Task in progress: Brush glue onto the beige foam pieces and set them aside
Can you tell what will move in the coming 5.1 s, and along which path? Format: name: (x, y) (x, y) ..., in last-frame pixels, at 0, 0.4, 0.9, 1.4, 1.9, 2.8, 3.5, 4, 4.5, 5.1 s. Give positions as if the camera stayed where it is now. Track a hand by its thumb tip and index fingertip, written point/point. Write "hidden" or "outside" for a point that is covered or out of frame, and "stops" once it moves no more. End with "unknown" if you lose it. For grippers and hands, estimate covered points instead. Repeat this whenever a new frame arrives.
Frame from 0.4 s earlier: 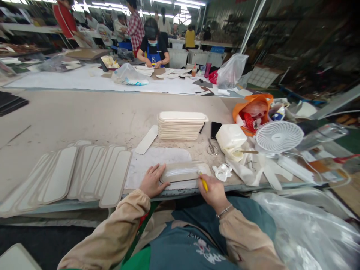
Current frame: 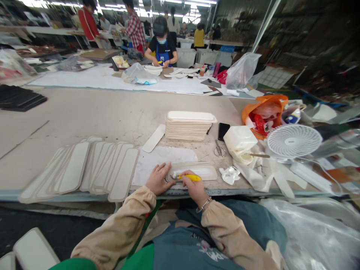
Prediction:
yellow-handled glue brush: (188, 177) (198, 175) (198, 175) (191, 173) (207, 171) (190, 175) (217, 181) (202, 182) (230, 181) (220, 182)
right hand: (185, 176)/(182, 178) (194, 174)/(192, 175) (194, 174)/(193, 176) (187, 171)/(186, 172) (204, 169)/(202, 169) (187, 173)/(185, 173) (212, 179)/(211, 178) (198, 181)/(196, 181) (226, 179)/(224, 178) (216, 181)/(215, 180)

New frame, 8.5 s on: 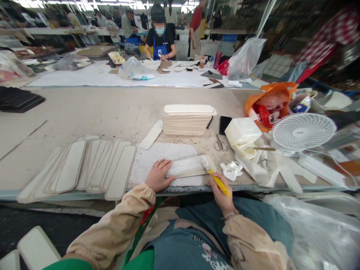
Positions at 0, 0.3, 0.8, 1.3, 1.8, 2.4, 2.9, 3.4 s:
yellow-handled glue brush: (217, 179) (216, 179) (215, 180) (215, 180) (217, 180) (224, 178) (221, 177) (225, 178)
right hand: (212, 180)/(213, 175) (212, 181)/(213, 176) (211, 182)/(212, 176) (211, 183)/(212, 176) (212, 183)/(214, 177) (221, 179)/(222, 175) (219, 175)/(217, 172) (222, 178)/(220, 175)

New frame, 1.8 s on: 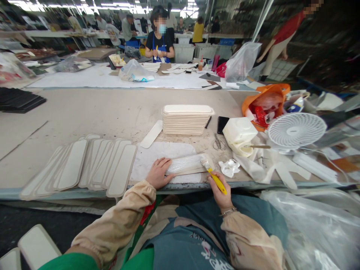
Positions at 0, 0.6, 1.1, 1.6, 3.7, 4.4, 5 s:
yellow-handled glue brush: (215, 177) (221, 175) (219, 174) (223, 175) (260, 182) stops
right hand: (211, 180)/(212, 174) (219, 175)/(220, 171) (217, 172)/(216, 169) (219, 174)/(218, 172) (267, 181)/(253, 179) (259, 176)/(250, 176) (258, 179)/(251, 178)

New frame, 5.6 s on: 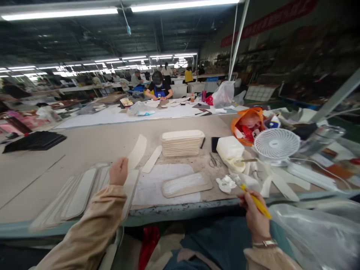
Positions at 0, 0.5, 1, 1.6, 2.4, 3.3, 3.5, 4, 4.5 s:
yellow-handled glue brush: (253, 198) (232, 188) (217, 177) (212, 178) (211, 179) (201, 185) (203, 186) (211, 181) (212, 180)
thin white rounded strip: (137, 153) (188, 196) (190, 179) (186, 183) stops
left hand: (127, 161)/(129, 162) (168, 193)/(169, 199) (160, 175)/(163, 176) (161, 193)/(162, 188) (164, 190)/(164, 185) stops
right hand: (246, 194)/(246, 192) (227, 192)/(229, 189) (208, 179)/(216, 176) (205, 180)/(210, 178) (203, 181)/(208, 179) (199, 189)/(198, 188) (198, 190)/(199, 189) (206, 184)/(208, 182) (207, 183)/(208, 181)

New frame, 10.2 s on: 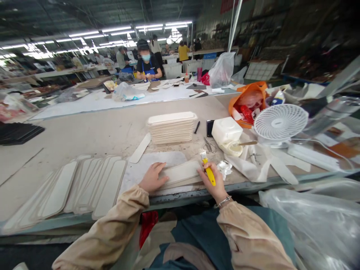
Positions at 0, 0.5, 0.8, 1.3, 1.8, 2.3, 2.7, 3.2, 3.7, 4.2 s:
yellow-handled glue brush: (208, 168) (204, 168) (211, 166) (221, 166) (223, 168) (220, 166) (221, 165) (223, 169) (220, 168) (212, 129)
beige rounded foam piece: (181, 175) (181, 175) (181, 175) (190, 190) (195, 197) (198, 202) (200, 201) (199, 202) (186, 200) (171, 150)
thin white rounded strip: (181, 173) (182, 173) (180, 173) (188, 188) (193, 194) (196, 199) (198, 198) (198, 199) (186, 198) (174, 150)
left hand: (167, 177)/(166, 164) (172, 175)/(175, 165) (176, 176)/(178, 164) (189, 189)/(187, 187) (196, 196)/(192, 193) (196, 201)/(196, 202) (192, 230)/(193, 218) (189, 230)/(191, 220) (174, 226)/(177, 215) (151, 169)/(155, 160)
right hand: (200, 171)/(205, 169) (201, 171)/(200, 170) (203, 169)/(207, 167) (212, 166)/(217, 165) (213, 169)/(218, 167) (211, 168)/(216, 166) (212, 167)/(218, 165) (213, 169)/(219, 167) (209, 169)/(217, 168) (201, 130)/(209, 129)

